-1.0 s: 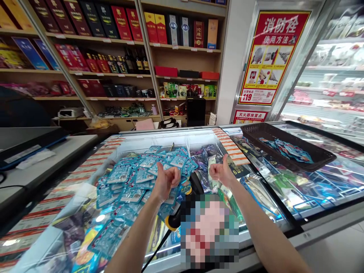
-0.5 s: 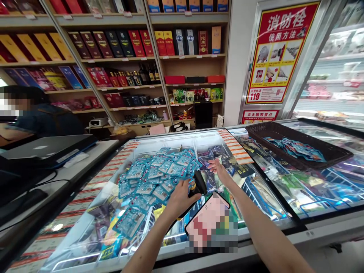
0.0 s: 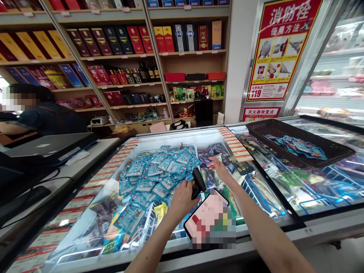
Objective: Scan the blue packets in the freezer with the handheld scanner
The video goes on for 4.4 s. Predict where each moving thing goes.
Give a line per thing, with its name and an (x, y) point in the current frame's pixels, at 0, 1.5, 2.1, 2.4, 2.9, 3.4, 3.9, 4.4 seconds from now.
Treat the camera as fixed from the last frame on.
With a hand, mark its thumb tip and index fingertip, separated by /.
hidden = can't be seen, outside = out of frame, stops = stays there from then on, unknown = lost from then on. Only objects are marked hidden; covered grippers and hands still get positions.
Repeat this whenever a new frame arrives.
black handheld barcode scanner: (197, 183) (163, 160) (167, 157) (167, 158) (171, 159) (180, 163) (185, 165) (183, 164)
blue packet: hidden (195, 160) (199, 159) (202, 158) (214, 156) (209, 153) stops
left hand: (198, 198)/(194, 183) (170, 164)/(172, 166) (172, 165)/(170, 167) (173, 166)/(171, 166) (176, 167)/(173, 167) (185, 172)/(181, 173) stops
right hand: (215, 158)/(208, 159) (197, 163)/(199, 159) (202, 163)/(201, 153) (198, 162)/(208, 155) (216, 155)/(220, 153) (214, 153)/(215, 152) (215, 151)/(214, 151) (219, 151)/(218, 150)

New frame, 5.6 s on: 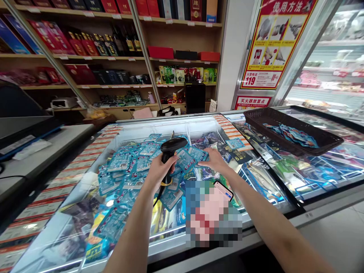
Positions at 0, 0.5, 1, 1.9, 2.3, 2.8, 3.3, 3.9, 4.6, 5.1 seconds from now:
black handheld barcode scanner: (172, 149) (178, 151) (186, 157) (189, 158) (192, 151) (190, 150) (191, 151) (192, 152) (195, 155) (183, 148)
blue packet: (198, 155) (214, 145) (213, 145) (212, 144) (212, 142) (213, 142) (213, 142) (214, 141) (215, 140) (235, 140)
left hand: (179, 157)/(177, 158) (183, 164)/(179, 162) (188, 171)/(184, 173) (191, 169)/(189, 170) (195, 163)/(192, 161) (194, 160)/(188, 163) (195, 161)/(189, 163) (195, 163)/(190, 164) (197, 166)/(192, 167) (188, 159)/(183, 161)
right hand: (199, 164)/(202, 152) (220, 143)/(221, 140) (219, 143)/(219, 141) (219, 142)/(218, 140) (220, 141)/(218, 139) (221, 141)/(221, 139) (221, 141)/(220, 139) (222, 140)/(221, 138) (222, 140)/(222, 138) (241, 141)/(241, 138)

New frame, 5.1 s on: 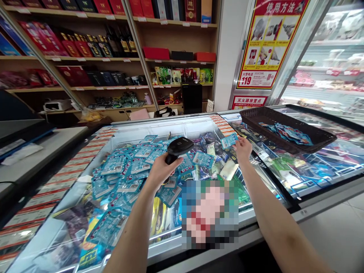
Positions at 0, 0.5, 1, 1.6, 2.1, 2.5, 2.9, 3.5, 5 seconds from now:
black handheld barcode scanner: (178, 149) (176, 148) (175, 149) (179, 152) (183, 157) (185, 157) (186, 158) (186, 159) (165, 148)
blue packet: (204, 160) (204, 160) (204, 158) (208, 147) (208, 144) (207, 146) (207, 146) (207, 146) (240, 150)
left hand: (183, 160)/(178, 162) (180, 159)/(176, 161) (181, 160)/(177, 161) (183, 163)/(179, 165) (187, 169)/(182, 169) (186, 170)/(182, 169) (187, 171)/(183, 170) (188, 171)/(183, 171) (171, 158)/(169, 159)
right hand: (236, 140)/(237, 137) (237, 147)/(240, 142) (204, 163)/(209, 153) (215, 146)/(215, 143) (215, 144)/(215, 140) (215, 145)/(215, 140) (215, 145)/(215, 140) (215, 145)/(215, 140) (199, 167)/(193, 155)

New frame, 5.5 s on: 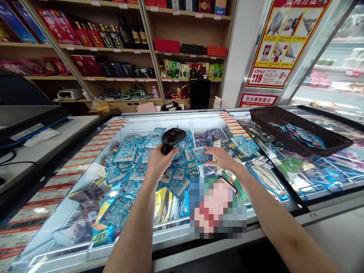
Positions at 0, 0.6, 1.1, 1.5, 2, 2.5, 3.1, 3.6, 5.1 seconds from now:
black handheld barcode scanner: (172, 140) (174, 140) (178, 141) (184, 144) (185, 145) (191, 152) (192, 152) (181, 144) (171, 141)
blue packet: (201, 154) (207, 151) (207, 151) (205, 152) (214, 143) (215, 142) (215, 143) (241, 142) (242, 142)
blue packet: (190, 155) (190, 155) (190, 155) (190, 155) (190, 155) (190, 155) (190, 155) (190, 155) (202, 154)
left hand: (177, 149)/(173, 152) (179, 150)/(174, 152) (183, 151)/(178, 153) (187, 156)/(181, 157) (188, 157)/(182, 158) (193, 164)/(188, 166) (194, 163)/(189, 166) (184, 154)/(179, 158) (177, 150)/(173, 153)
right hand: (205, 165)/(202, 154) (205, 161)/(211, 148) (213, 154)/(218, 146) (211, 153)/(216, 147) (219, 145)/(218, 144) (221, 143)/(220, 142) (221, 143)/(221, 144) (247, 140)/(248, 136) (210, 159)/(207, 152)

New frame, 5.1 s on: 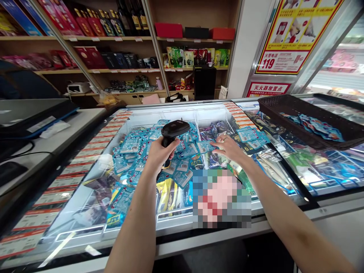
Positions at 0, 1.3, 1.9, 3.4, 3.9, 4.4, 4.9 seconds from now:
black handheld barcode scanner: (173, 132) (192, 142) (199, 141) (177, 132) (173, 130) (158, 133) (160, 135)
blue packet: (206, 146) (219, 134) (219, 131) hidden (253, 137) (249, 144) (249, 144)
left hand: (180, 142)/(176, 145) (195, 153)/(189, 154) (201, 151)/(196, 151) (184, 141)/(182, 144) (179, 140)/(176, 141) (165, 144)/(163, 145) (166, 145)/(163, 147)
right hand: (214, 151)/(211, 144) (227, 133)/(227, 130) (227, 133)/(226, 130) unknown

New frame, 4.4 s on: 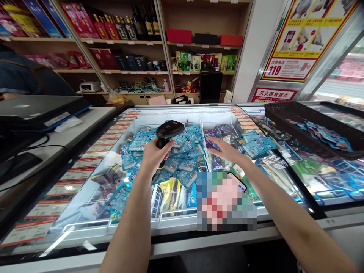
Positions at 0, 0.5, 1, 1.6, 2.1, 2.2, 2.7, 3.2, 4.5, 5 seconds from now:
black handheld barcode scanner: (168, 133) (169, 135) (168, 134) (166, 133) (173, 136) (174, 135) (183, 137) (187, 137) (194, 143) (196, 144)
blue packet: hidden hidden (194, 142) (189, 141) (197, 144) (200, 140) (222, 141) (230, 136) (220, 136) (220, 135)
left hand: (174, 143)/(171, 145) (174, 144)/(171, 146) (173, 144)/(171, 146) (172, 143)/(169, 146) (177, 147)/(173, 149) (179, 147)/(174, 149) (187, 147)/(181, 149) (191, 148)/(185, 149) (196, 154)/(191, 155) (197, 155)/(191, 156)
right hand: (210, 151)/(206, 138) (195, 157)/(189, 148) (202, 146)/(198, 146) (185, 145)/(188, 135) (199, 145)/(203, 142) (203, 143)/(206, 139) (227, 143)/(227, 138) (229, 140)/(231, 135) (224, 138)/(230, 139) (224, 138)/(229, 139)

